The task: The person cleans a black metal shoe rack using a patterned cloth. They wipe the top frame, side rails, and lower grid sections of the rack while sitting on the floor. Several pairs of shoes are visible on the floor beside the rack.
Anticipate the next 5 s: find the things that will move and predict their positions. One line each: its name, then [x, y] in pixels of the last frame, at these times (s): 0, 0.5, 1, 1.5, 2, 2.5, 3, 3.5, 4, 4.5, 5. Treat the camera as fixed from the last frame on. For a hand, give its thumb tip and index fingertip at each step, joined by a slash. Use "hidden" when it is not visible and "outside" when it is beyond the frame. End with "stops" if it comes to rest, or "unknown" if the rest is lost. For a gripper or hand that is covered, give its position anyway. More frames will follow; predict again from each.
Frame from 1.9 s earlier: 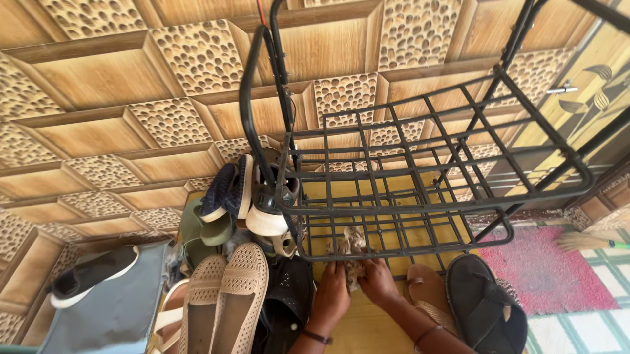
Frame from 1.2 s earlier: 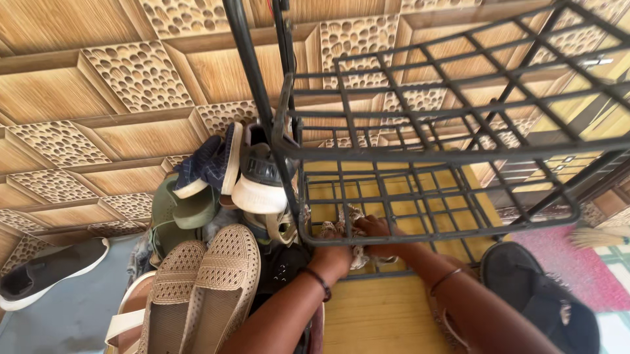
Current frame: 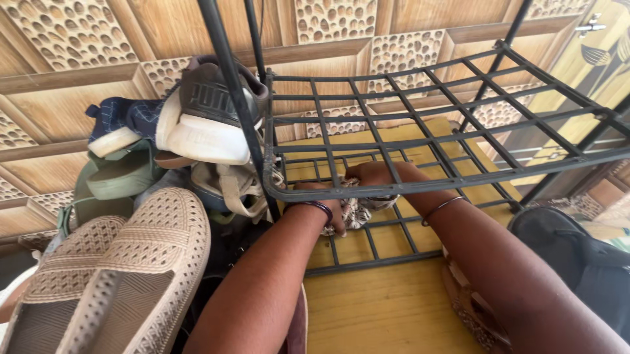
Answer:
patterned cloth: [356, 205] [352, 205] [359, 206] [354, 214] [349, 197] [349, 193] [357, 195] [361, 157] [352, 177] [357, 156] [359, 166]
left hand: [337, 239]/[328, 213] [345, 229]/[333, 205] [353, 213]/[337, 191] [343, 213]/[333, 198] [347, 223]/[333, 206] [346, 228]/[332, 209] [343, 198]/[334, 200] [350, 187]/[345, 176] [348, 198]/[337, 179] [351, 179]/[337, 164] [340, 172]/[346, 154]
right hand: [347, 199]/[348, 179] [358, 216]/[356, 181] [444, 279]/[425, 236] [352, 242]/[372, 211] [338, 225]/[348, 188] [347, 232]/[352, 213] [351, 211]/[355, 191] [359, 180]/[371, 152] [355, 186]/[367, 160] [361, 164]/[363, 152] [362, 159]/[359, 145]

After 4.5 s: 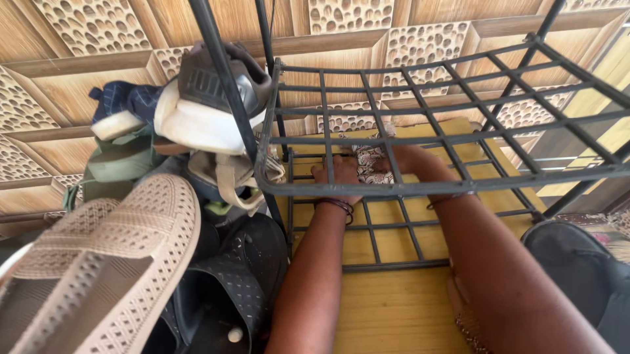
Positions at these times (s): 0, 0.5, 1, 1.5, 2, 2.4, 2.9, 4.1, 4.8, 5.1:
patterned cloth: [373, 159] [374, 169] [374, 201] [378, 196] [359, 183] [363, 180] [353, 178] [354, 171] [360, 179] [359, 181]
left hand: [365, 183]/[351, 166] [354, 174]/[361, 157] [354, 220]/[361, 199] [355, 225]/[357, 198] [349, 207]/[335, 180] [357, 213]/[345, 188] [355, 204]/[336, 192] [355, 217]/[352, 189] [354, 207]/[343, 180] [365, 225]/[360, 181]
right hand: [377, 168]/[380, 156] [379, 162]/[376, 148] [391, 201]/[375, 186] [392, 209]/[396, 177] [379, 193]/[377, 166] [376, 201]/[368, 173] [372, 199]/[371, 179] [363, 213]/[358, 191] [362, 208]/[373, 185] [366, 209]/[368, 181]

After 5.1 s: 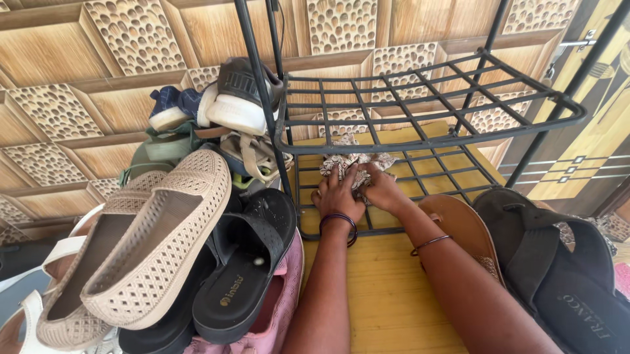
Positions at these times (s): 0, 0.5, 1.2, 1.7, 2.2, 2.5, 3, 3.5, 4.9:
patterned cloth: [352, 165] [350, 163] [367, 162] [407, 133] [428, 160] [415, 176] [405, 170] [378, 178] [312, 171]
left hand: [359, 200]/[353, 165] [352, 187]/[344, 164] [371, 192]/[363, 165] [415, 167]/[400, 140] [426, 181]/[422, 175] [398, 193]/[396, 191] [382, 185]/[382, 164] [357, 204]/[356, 196] [341, 199]/[324, 178]
right hand: [360, 188]/[360, 166] [360, 179]/[358, 160] [384, 192]/[379, 174] [443, 138]/[435, 123] [449, 175]/[446, 162] [431, 187]/[423, 179] [424, 180]/[426, 150] [380, 193]/[381, 186] [330, 185]/[321, 180]

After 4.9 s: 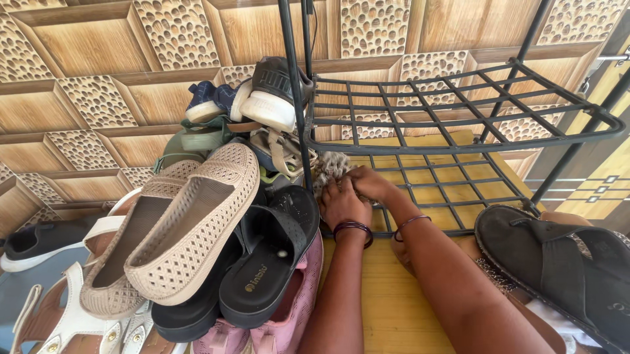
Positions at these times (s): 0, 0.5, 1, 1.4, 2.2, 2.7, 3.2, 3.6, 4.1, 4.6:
patterned cloth: [334, 169] [336, 171] [336, 184] [343, 173] [320, 165] [308, 167] [308, 158] [333, 198] [347, 194] [360, 189]
left hand: [362, 199]/[346, 178] [358, 205]/[353, 199] [360, 203]/[350, 194] [361, 190]/[358, 179] [327, 181]/[304, 157] [298, 162]/[277, 157] [297, 166]/[275, 159] [316, 180]/[292, 153] [354, 185]/[347, 179] [369, 206]/[361, 193]
right hand: [350, 185]/[341, 179] [349, 188]/[344, 178] [347, 192]/[341, 178] [361, 162]/[360, 150] [328, 182]/[321, 174] [327, 172]/[319, 160] [329, 165]/[328, 143] [336, 207]/[332, 205] [344, 211]/[340, 193] [364, 192]/[354, 177]

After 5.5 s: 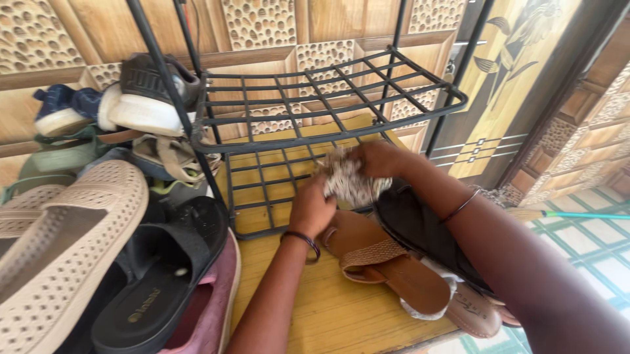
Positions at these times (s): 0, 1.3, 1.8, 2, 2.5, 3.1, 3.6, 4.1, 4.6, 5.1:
patterned cloth: [348, 178] [449, 126] [449, 133] [516, 64] [459, 69] [450, 78] [428, 85] [266, 67] [207, 87] [202, 97]
left hand: [335, 192]/[328, 171] [456, 168]/[429, 137] [447, 156]/[444, 148] [518, 126]/[512, 76] [450, 103]/[444, 63] [426, 94]/[434, 68] [396, 111]/[395, 55] [203, 57]/[215, 7] [205, 88]/[157, 68] [197, 90]/[151, 71]
right hand: [362, 173]/[347, 158] [466, 132]/[470, 114] [470, 134]/[469, 118] [532, 70]/[544, 48] [469, 54]/[484, 9] [462, 65]/[469, 32] [403, 97]/[400, 65] [292, 54]/[304, 27] [218, 118]/[218, 87] [205, 152]/[216, 88]

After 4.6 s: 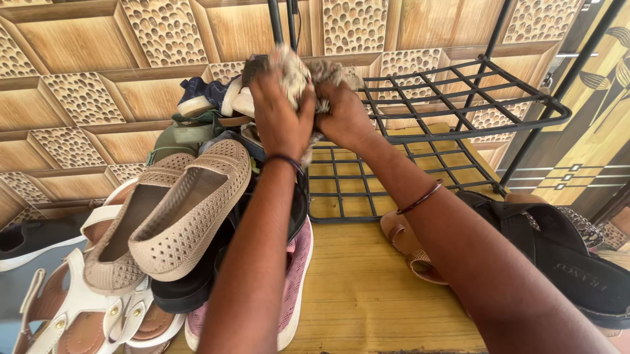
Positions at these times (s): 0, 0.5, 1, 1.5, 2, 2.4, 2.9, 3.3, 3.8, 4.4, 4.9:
patterned cloth: [310, 87] [305, 95] [328, 93] [364, 130] [376, 134] [383, 134] [350, 195] [351, 192] [351, 187] [348, 191] [345, 188]
left hand: [310, 87]/[278, 69] [306, 89]/[271, 71] [332, 125]/[301, 91] [364, 180]/[354, 137] [383, 174]/[406, 135] [386, 186]/[377, 153] [354, 225]/[350, 213] [349, 223]/[344, 206] [340, 217]/[340, 193] [354, 236]/[343, 210] [347, 222]/[334, 191]
right hand: [313, 113]/[316, 87] [299, 139]/[315, 87] [337, 123]/[345, 105] [375, 173]/[375, 152] [402, 162]/[413, 117] [401, 174]/[403, 141] [365, 227]/[361, 206] [362, 220]/[356, 202] [355, 219]/[355, 194] [360, 223]/[359, 198] [366, 216]/[360, 199]

